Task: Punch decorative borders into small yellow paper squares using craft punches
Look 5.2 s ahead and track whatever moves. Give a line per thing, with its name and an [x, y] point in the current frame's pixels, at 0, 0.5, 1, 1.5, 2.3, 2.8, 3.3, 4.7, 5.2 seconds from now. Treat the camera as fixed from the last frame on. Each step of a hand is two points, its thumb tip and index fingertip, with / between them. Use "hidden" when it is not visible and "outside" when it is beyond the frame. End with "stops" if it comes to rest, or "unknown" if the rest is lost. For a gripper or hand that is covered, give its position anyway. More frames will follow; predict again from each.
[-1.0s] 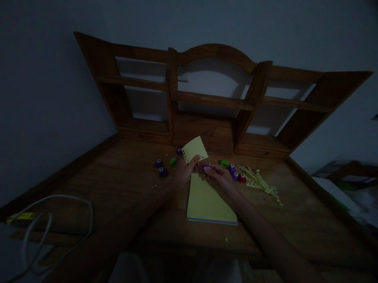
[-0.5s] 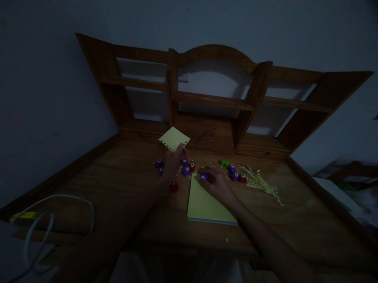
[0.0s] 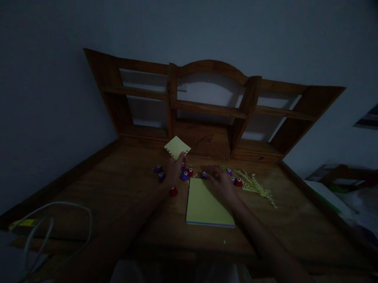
small yellow paper square: [177, 148] [187, 150] [192, 153] [195, 157] [201, 164] [176, 145] [170, 144] [198, 160] [197, 160]
red craft punch: [239, 182] [240, 180] [214, 167] [212, 171] [210, 174] [209, 175] hidden [204, 176] [204, 176]
red craft punch: [190, 171] [190, 171] [190, 171] [190, 171] [190, 171] [190, 171] [190, 171] [211, 169] [207, 172]
left hand: [184, 153]/[187, 159] [191, 157]/[194, 165] [197, 160]/[197, 165] [201, 165]/[200, 170] [204, 170]/[204, 166] [183, 150]/[183, 155] [177, 147]/[180, 152] [202, 168]/[202, 169] [202, 167]/[201, 168]
right hand: [211, 174]/[209, 168] [240, 183]/[236, 179] [212, 171]/[212, 163] [208, 177]/[208, 171] [207, 179]/[207, 175] [208, 178]/[206, 171] unknown

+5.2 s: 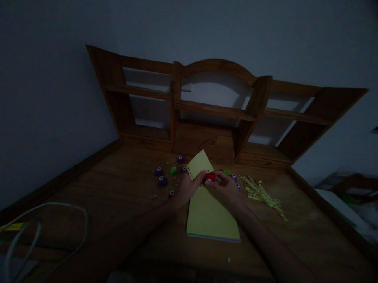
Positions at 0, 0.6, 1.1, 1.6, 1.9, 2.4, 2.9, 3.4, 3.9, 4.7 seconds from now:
right hand: [208, 183]/[210, 175] [216, 173]/[209, 175] [218, 172]/[212, 172] [214, 177]/[210, 172] stops

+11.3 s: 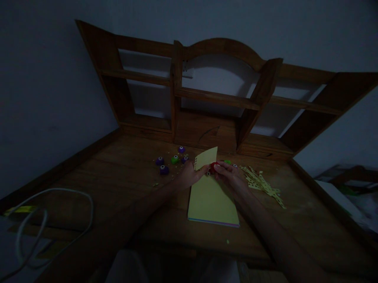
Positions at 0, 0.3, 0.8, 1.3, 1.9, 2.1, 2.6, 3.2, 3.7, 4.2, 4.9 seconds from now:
small yellow paper square: [206, 159] [206, 159] [207, 162] [208, 154] [202, 154] [198, 150] [197, 151] [198, 151] [205, 161] [210, 149] [203, 148]
red craft punch: [214, 167] [215, 166] [217, 168] [216, 164] [216, 163] [218, 162] [221, 162] [221, 161] [215, 165] [218, 162] [213, 165]
left hand: [209, 166]/[210, 164] [209, 167]/[211, 165] [210, 166]/[212, 166] [210, 165]/[210, 170] [205, 160]/[205, 161] [203, 156]/[202, 160] [203, 157]/[203, 156] [206, 160]/[204, 159] [210, 172]/[210, 166] [209, 163]/[208, 166] [205, 157]/[206, 161]
right hand: [216, 167]/[213, 165] [215, 167]/[214, 165] [215, 168]/[216, 167] [215, 165]/[215, 163] [214, 168]/[216, 160] [216, 166]/[217, 159] [225, 157]/[219, 161] [226, 158]/[219, 157] [218, 167]/[215, 163] [221, 162]/[218, 160] [218, 164]/[214, 162]

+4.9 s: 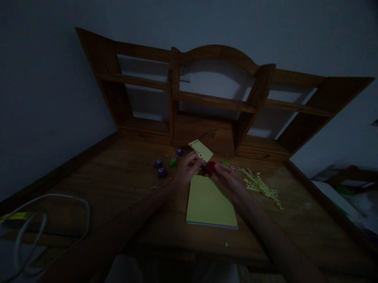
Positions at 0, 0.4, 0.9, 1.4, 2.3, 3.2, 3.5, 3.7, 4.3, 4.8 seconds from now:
small yellow paper square: [201, 151] [205, 149] [205, 148] [206, 149] [206, 149] [207, 149] [208, 151] [211, 153] stops
left hand: [203, 160]/[204, 164] [203, 162]/[204, 166] [202, 162]/[203, 165] [203, 163]/[204, 166] [202, 162]/[203, 165] [203, 163]/[203, 167] [204, 164]/[203, 169] [205, 166]/[204, 171] stops
right hand: [216, 167]/[212, 164] [217, 167]/[212, 165] [215, 168]/[211, 165] [216, 168]/[212, 165] [216, 168]/[212, 166] [215, 168]/[211, 166] [215, 169]/[211, 167] [215, 169]/[212, 169] [214, 170]/[214, 172] [213, 171]/[213, 173]

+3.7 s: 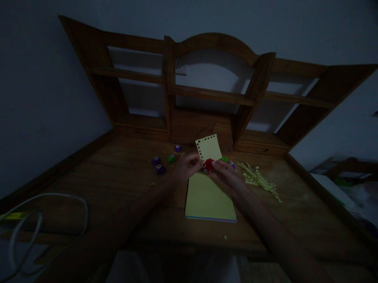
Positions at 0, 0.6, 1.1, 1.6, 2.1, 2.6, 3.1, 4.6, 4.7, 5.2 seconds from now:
small yellow paper square: [209, 148] [210, 149] [210, 149] [210, 148] [210, 149] [208, 151] [208, 150] [203, 152] [204, 153] [196, 146]
red craft punch: [209, 164] [209, 165] [209, 166] [209, 165] [209, 166] [207, 166] [208, 167] [204, 167] stops
left hand: [202, 162]/[202, 166] [203, 163]/[202, 168] [203, 163]/[202, 168] [204, 163]/[202, 168] [204, 162]/[204, 167] [204, 160]/[206, 159] [208, 165]/[208, 155] [203, 157]/[205, 168] [203, 157]/[204, 166] [196, 150]/[197, 159]
right hand: [213, 164]/[210, 164] [212, 165]/[212, 167] [211, 166]/[211, 168] [210, 165]/[211, 168] [210, 166]/[211, 168] [206, 168]/[209, 170] [208, 169]/[210, 170] [204, 169]/[204, 170] [204, 170]/[204, 171] [203, 173]/[200, 166]

